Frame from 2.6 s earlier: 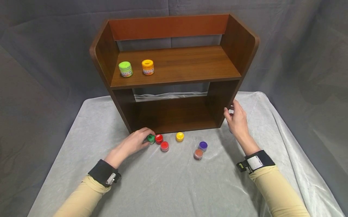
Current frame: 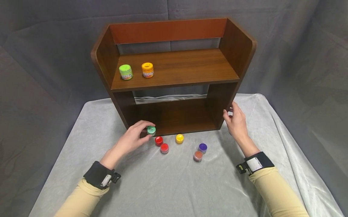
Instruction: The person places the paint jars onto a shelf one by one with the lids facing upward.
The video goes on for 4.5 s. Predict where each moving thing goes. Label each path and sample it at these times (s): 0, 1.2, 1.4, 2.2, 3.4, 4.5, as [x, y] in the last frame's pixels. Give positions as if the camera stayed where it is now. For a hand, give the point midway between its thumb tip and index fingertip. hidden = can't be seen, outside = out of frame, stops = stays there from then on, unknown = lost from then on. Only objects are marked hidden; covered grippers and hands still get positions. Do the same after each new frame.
dark green paint jar: [151, 131] [154, 121] [155, 120] [157, 115] [157, 108] [154, 101]
left hand: [155, 130] [158, 121] [158, 119] [160, 115] [160, 108] [158, 101]

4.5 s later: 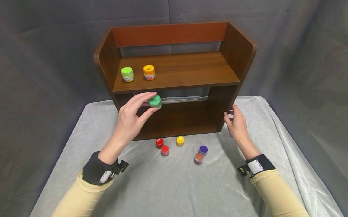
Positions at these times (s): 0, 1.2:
dark green paint jar: [156, 102] [159, 91]
left hand: [159, 103] [162, 93]

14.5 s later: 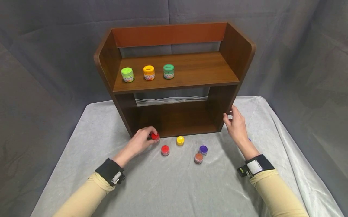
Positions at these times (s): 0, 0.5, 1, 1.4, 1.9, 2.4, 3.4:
red paint jar: [156, 137] [157, 132] [157, 127] [157, 121] [162, 113] [165, 107] [171, 100]
left hand: [159, 137] [161, 133] [160, 128] [161, 122] [165, 115] [168, 110] [174, 105]

